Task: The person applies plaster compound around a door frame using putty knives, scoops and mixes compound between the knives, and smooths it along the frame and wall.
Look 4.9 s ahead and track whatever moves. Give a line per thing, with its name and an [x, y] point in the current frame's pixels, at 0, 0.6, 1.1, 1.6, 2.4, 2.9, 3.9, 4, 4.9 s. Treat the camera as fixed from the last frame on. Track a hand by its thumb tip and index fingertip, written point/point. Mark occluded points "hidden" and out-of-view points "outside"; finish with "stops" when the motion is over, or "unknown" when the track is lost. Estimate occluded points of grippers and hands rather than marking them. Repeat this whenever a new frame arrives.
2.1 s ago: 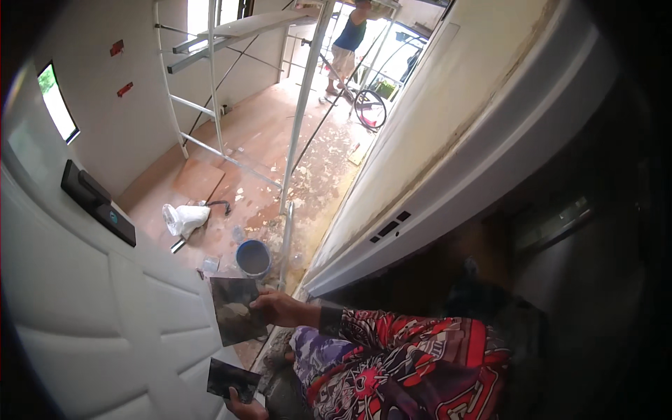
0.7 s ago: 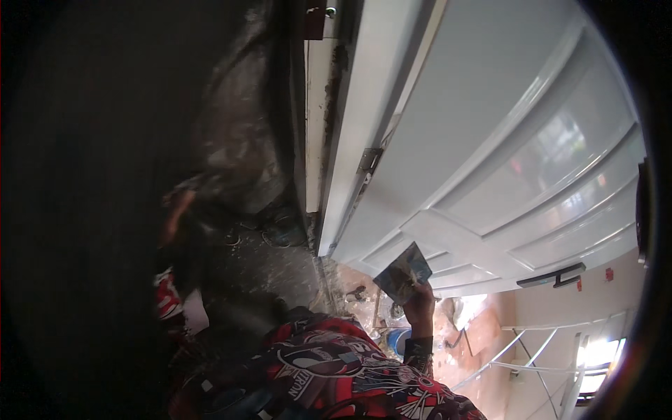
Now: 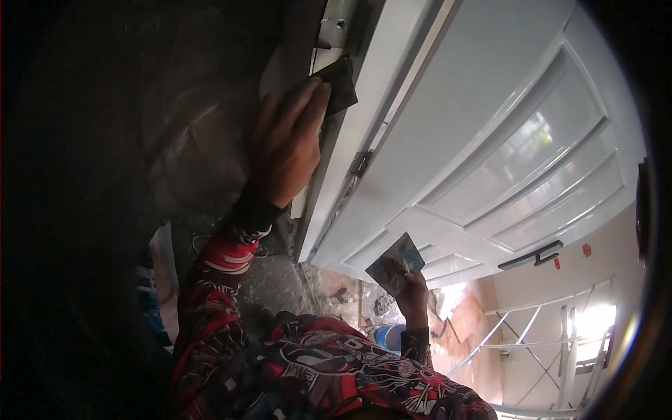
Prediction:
blue-stained metal putty blade: [326, 92] [337, 87] [337, 104] [319, 157] [373, 219] [372, 233] [332, 94] [333, 92] [336, 87]
metal putty blade with mound of compound: [396, 265] [404, 258] [401, 252] [393, 245] [391, 224] [390, 223] [399, 238] [402, 239] [406, 230]
left hand: [313, 115]/[327, 90] [329, 108]/[341, 86] [328, 123]/[343, 100] [311, 175]/[317, 161] [345, 221]/[363, 212] [354, 235]/[369, 228] [328, 126]/[329, 103] [332, 121]/[330, 108] [332, 112]/[332, 114]
right hand: [408, 275]/[400, 258] [420, 268]/[410, 251] [417, 261]/[407, 244] [409, 255]/[402, 242] [410, 233]/[399, 223] [401, 233]/[391, 226] [411, 250]/[405, 239] [411, 254]/[410, 244] [425, 238]/[412, 225]

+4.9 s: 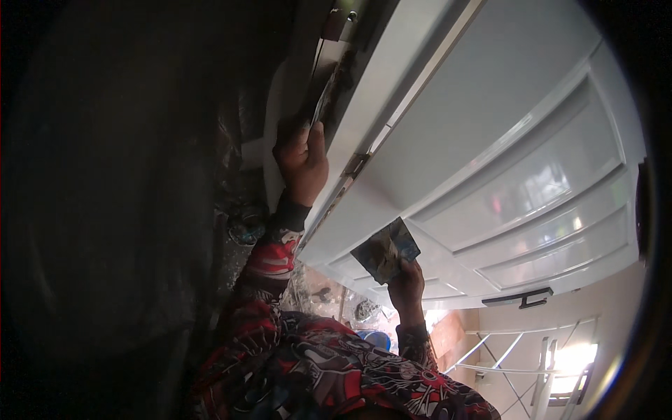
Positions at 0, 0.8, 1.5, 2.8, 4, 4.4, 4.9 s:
blue-stained metal putty blade: [324, 97] [335, 74] [348, 79] [326, 72] [375, 97] [351, 126] [327, 174]
left hand: [317, 124]/[316, 126] [325, 104]/[325, 99] [340, 103]/[341, 101] [308, 86]/[313, 80] [333, 98]/[367, 82] [314, 133]/[346, 115] [299, 181]/[320, 163]
right hand: [403, 263]/[393, 247] [410, 251]/[399, 237] [412, 259]/[404, 245] [410, 255]/[401, 238] [397, 271]/[392, 264] [405, 265]/[398, 252] [402, 269]/[395, 255]

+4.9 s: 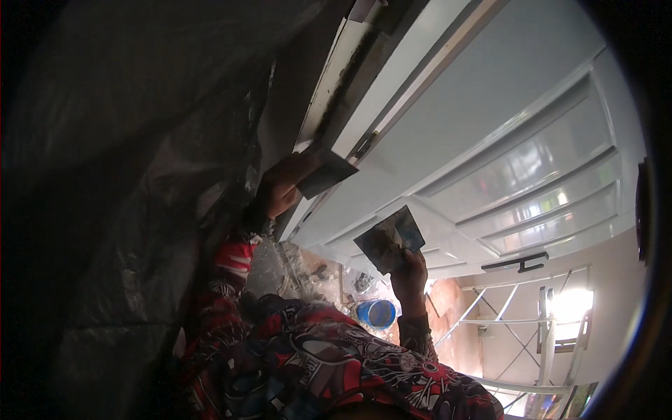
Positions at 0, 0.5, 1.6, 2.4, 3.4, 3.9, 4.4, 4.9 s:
blue-stained metal putty blade: [323, 172] [328, 178] [374, 224] [362, 254] [378, 257] [364, 253] [332, 232] [333, 264]
metal putty blade with mound of compound: [390, 239] [371, 229] [402, 257] [401, 253] [383, 259] [384, 259] [394, 263] [372, 258]
left hand: [294, 183]/[316, 162] [321, 198]/[321, 196] [361, 239]/[354, 243] [356, 260]/[359, 256] [355, 256]/[375, 246] [333, 267]/[362, 247] [316, 243]/[319, 238] [335, 243]/[348, 246]
right hand: [409, 252]/[400, 239] [390, 243]/[381, 230] [414, 269]/[408, 259] [404, 269]/[401, 257] [396, 272]/[384, 258] [398, 272]/[392, 259] [411, 274]/[403, 259] [384, 268]/[373, 253]

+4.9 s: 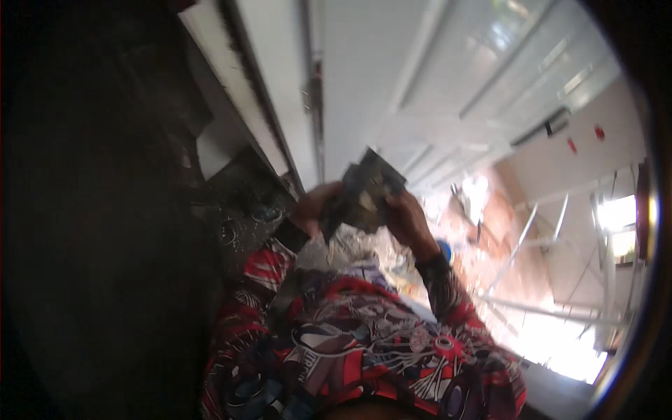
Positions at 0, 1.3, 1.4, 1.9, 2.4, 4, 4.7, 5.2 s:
blue-stained metal putty blade: [336, 207] [326, 207] [328, 206] [320, 214] [218, 127] [226, 58] [240, 45] [256, 30]
metal putty blade with mound of compound: [373, 189] [358, 173] [358, 172] [358, 173] [374, 181] [385, 174] [387, 152] [387, 147]
left hand: [331, 185]/[347, 185] [301, 226]/[315, 206] [304, 223]/[317, 205] [306, 219]/[306, 212] [231, 139]/[232, 129] [240, 84]/[232, 78] [231, 64]/[236, 59] [267, 54]/[264, 51]
right hand: [389, 196]/[374, 183] [379, 180]/[368, 170] [379, 179]/[366, 169] [376, 179]/[363, 174] [382, 198]/[388, 181] [408, 179]/[395, 171] [407, 159]/[397, 151] [405, 153]/[396, 146]

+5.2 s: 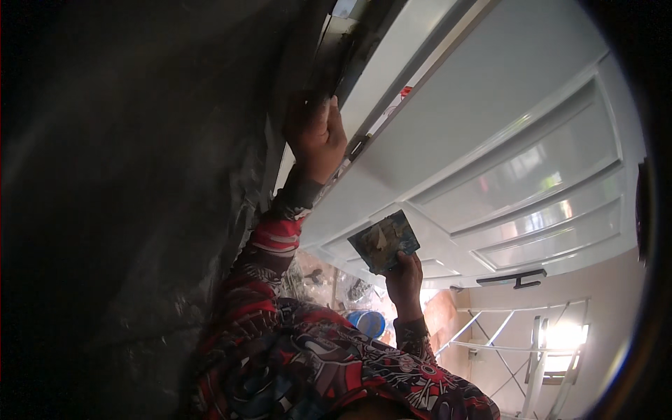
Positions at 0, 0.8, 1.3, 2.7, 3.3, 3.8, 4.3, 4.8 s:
blue-stained metal putty blade: [338, 73] [342, 58] [350, 51] [365, 71] [362, 54] [342, 53] [381, 82] [392, 73]
left hand: [333, 105]/[333, 101] [334, 86]/[330, 94] [342, 82]/[340, 90] [356, 103]/[366, 79] [361, 80]/[358, 88] [329, 80]/[326, 89] [324, 76]/[358, 59] [331, 74]/[368, 54]

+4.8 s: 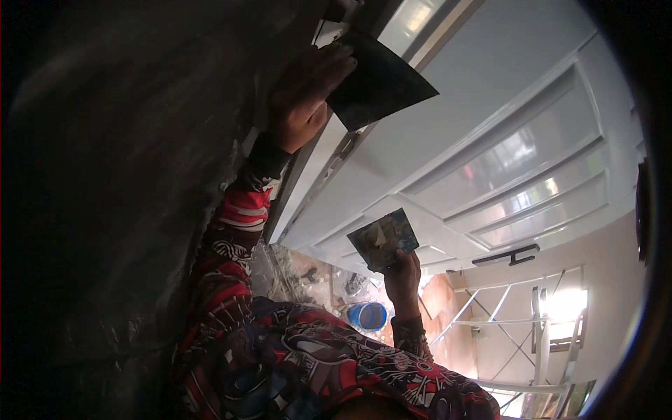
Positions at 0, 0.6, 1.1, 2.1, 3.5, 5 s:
blue-stained metal putty blade: [376, 80] [344, 120] [319, 165] [327, 195] [312, 230] [332, 102]
metal putty blade with mound of compound: [382, 239] [381, 239] [377, 237] [359, 228] [356, 243] [376, 242]
left hand: [315, 86]/[353, 64] [295, 123]/[333, 104] [282, 172]/[311, 154] [317, 216]/[314, 216] [302, 225]/[303, 214] [333, 133]/[336, 113]
right hand: [392, 255]/[391, 244] [393, 253]/[387, 242] [387, 255]/[386, 247] [381, 237]/[369, 222] [376, 237]/[362, 228] [396, 245]/[383, 234]

